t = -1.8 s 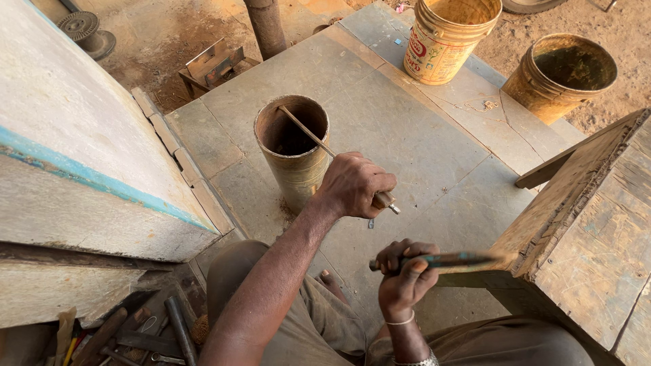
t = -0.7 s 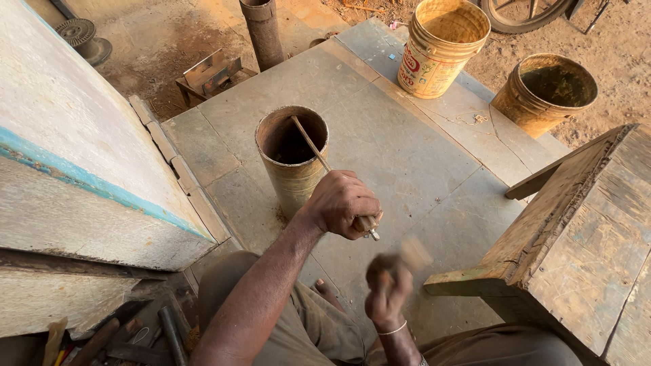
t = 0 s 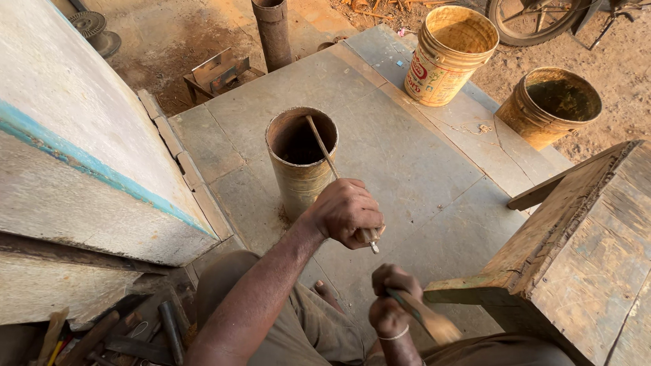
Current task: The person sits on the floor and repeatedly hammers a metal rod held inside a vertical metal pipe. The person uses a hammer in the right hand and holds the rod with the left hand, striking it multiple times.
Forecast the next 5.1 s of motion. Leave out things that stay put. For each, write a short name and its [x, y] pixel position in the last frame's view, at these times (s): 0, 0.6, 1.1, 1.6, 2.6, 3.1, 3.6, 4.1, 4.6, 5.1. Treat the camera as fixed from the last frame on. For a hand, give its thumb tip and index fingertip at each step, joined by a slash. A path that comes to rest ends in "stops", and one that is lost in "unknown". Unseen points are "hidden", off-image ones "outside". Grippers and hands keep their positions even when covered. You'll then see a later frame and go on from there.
teal flat metal chisel used as a hammer: [412, 305] [409, 310] [373, 262] [419, 279] [406, 300] [381, 263] [410, 289] [400, 294] [375, 268] [424, 311]
right hand: [391, 283]/[381, 274] [387, 303]/[379, 288] [370, 274]/[367, 279] [400, 288]/[387, 280] [386, 300]/[380, 293] [383, 276]/[376, 280] [402, 295]/[384, 282] [383, 290]/[375, 288] [371, 278]/[372, 285] [398, 293]/[380, 282]

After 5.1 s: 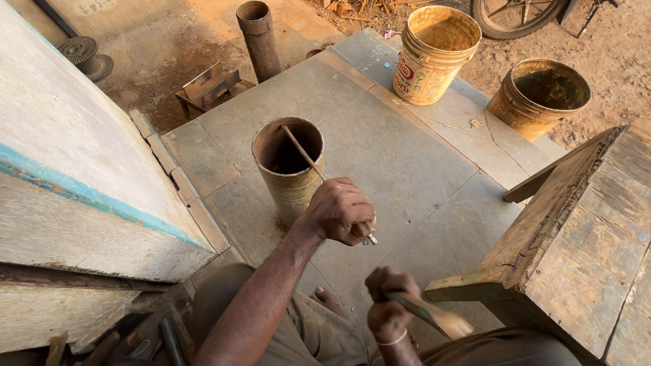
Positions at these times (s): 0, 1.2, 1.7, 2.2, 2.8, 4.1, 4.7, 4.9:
long wooden-handled metal rod (screwdriver): [324, 180] [320, 178] [323, 176] [320, 175] [325, 182] [363, 194] [365, 194] [354, 196]
teal flat metal chisel used as a hammer: [419, 306] [400, 252] [426, 303] [382, 253] [412, 255] [439, 257] [443, 253] [435, 251]
left hand: [364, 223]/[360, 221] [362, 210]/[360, 214] [364, 215]/[360, 214] [362, 210]/[358, 215] [378, 213]/[371, 216] [324, 161]/[309, 170] [310, 176]/[294, 179] [317, 171]/[300, 178]
right hand: [392, 291]/[375, 281] [395, 267]/[377, 277] [401, 300]/[384, 288] [387, 271]/[379, 276] [388, 256]/[388, 239] [407, 247]/[410, 231] [411, 245]/[416, 228] [402, 244]/[406, 228]

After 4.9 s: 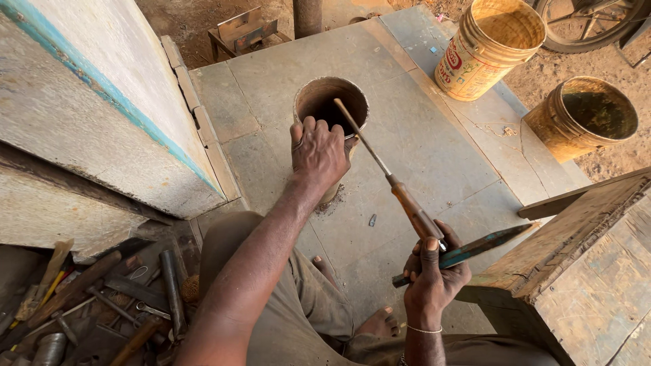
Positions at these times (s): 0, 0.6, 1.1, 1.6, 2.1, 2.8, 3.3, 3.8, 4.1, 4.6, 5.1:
long wooden-handled metal rod (screwdriver): [392, 179] [384, 174] [373, 146] [369, 147] stops
teal flat metal chisel used as a hammer: [464, 253] [470, 245] [468, 243] [427, 234] [441, 238] [422, 237] [428, 246] [420, 240] [416, 243] [462, 263] [414, 253]
left hand: [351, 145]/[332, 147] [424, 212]/[421, 207] [420, 189]/[423, 175] [419, 187]/[411, 184] [413, 188]/[405, 190] stops
right hand: [432, 239]/[436, 223] [443, 239]/[447, 229] [456, 247]/[457, 232] [421, 246]/[412, 238] [427, 249]/[422, 238] [428, 256]/[402, 245] [426, 259]/[401, 250] [420, 258]/[397, 251] [431, 257]/[402, 252] [447, 270]/[420, 257] [430, 257]/[402, 254]

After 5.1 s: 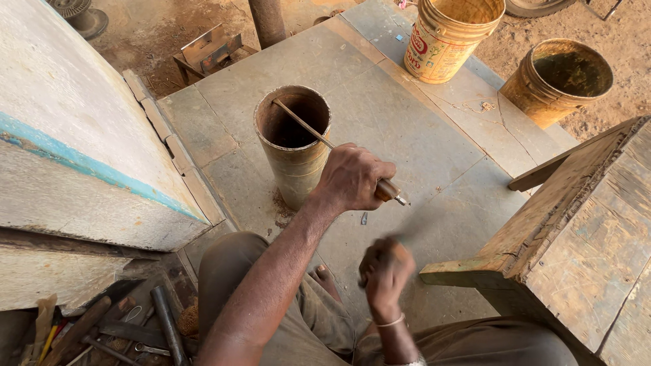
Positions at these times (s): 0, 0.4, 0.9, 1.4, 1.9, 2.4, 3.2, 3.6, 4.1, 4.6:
teal flat metal chisel used as a hammer: [397, 244] [396, 228] [442, 248] [399, 229] [415, 230] [451, 257] [379, 227] [396, 233] [438, 267] [390, 232]
left hand: [385, 180]/[373, 183] [386, 175]/[371, 184] [382, 175]/[369, 182] [383, 176]/[373, 180] [383, 177]/[374, 180] [381, 178]/[370, 182] [378, 184]/[367, 190] [374, 185]/[364, 191] [370, 190]/[362, 191] [367, 186]/[361, 191]
right hand: [411, 246]/[387, 247] [399, 241]/[380, 249] [435, 256]/[407, 248] [417, 238]/[390, 243] [414, 240]/[389, 242] [442, 251]/[413, 248] [386, 248]/[372, 251] [394, 250]/[377, 254] [418, 271]/[395, 260] [403, 245]/[382, 249]

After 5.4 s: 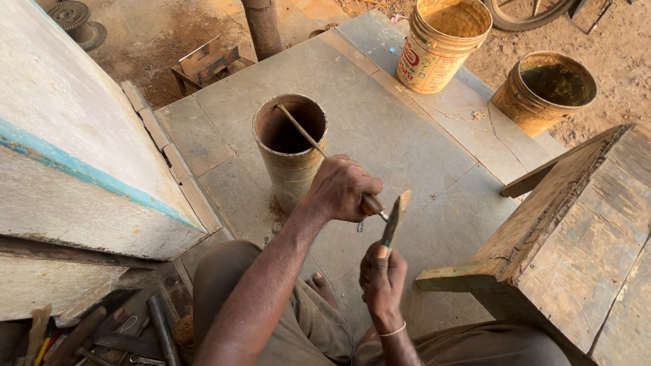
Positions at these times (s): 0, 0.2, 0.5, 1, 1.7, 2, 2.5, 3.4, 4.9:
teal flat metal chisel used as a hammer: [388, 238] [432, 272] [435, 266] [387, 247] [391, 251] [431, 276] [382, 244] [425, 281] [370, 234]
left hand: [367, 191]/[357, 197] [365, 195]/[356, 198] [367, 195]/[358, 197] [367, 193]/[360, 200] [366, 195]/[359, 199] [365, 194]/[357, 198] [367, 195]/[356, 198] [359, 200]/[353, 197] [409, 192]/[407, 188]
right hand: [386, 253]/[371, 262] [414, 276]/[391, 268] [424, 272]/[400, 267] [398, 247]/[380, 258] [393, 260]/[376, 267] [408, 268]/[388, 270] [377, 260]/[364, 270] [417, 295]/[391, 275] [391, 258]/[381, 257]

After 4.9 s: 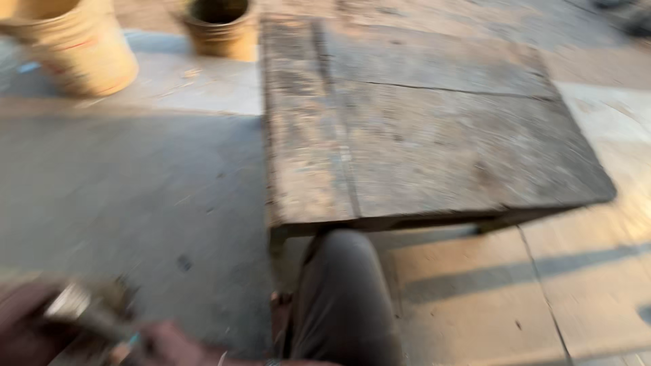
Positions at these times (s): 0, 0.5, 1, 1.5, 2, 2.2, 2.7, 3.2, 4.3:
teal flat metal chisel used as a hammer: [112, 330] [172, 297] [170, 319] [136, 313] [198, 293] [137, 320] [214, 327] [120, 326] [126, 325]
left hand: [84, 268]/[69, 273] [55, 309]/[29, 332] [48, 306]/[32, 330] [50, 310]/[33, 333] [41, 322]/[26, 341] [40, 325]/[27, 342] [51, 331]/[27, 349] [41, 340]/[21, 359] [40, 337]/[21, 358]
right hand: [159, 321]/[156, 325] [163, 323]/[155, 331] [144, 337]/[149, 346] [140, 332]/[152, 347] [166, 320]/[165, 333] [138, 344]/[149, 353] [170, 348]/[163, 344] [135, 347]/[148, 351] [154, 344]/[151, 352]

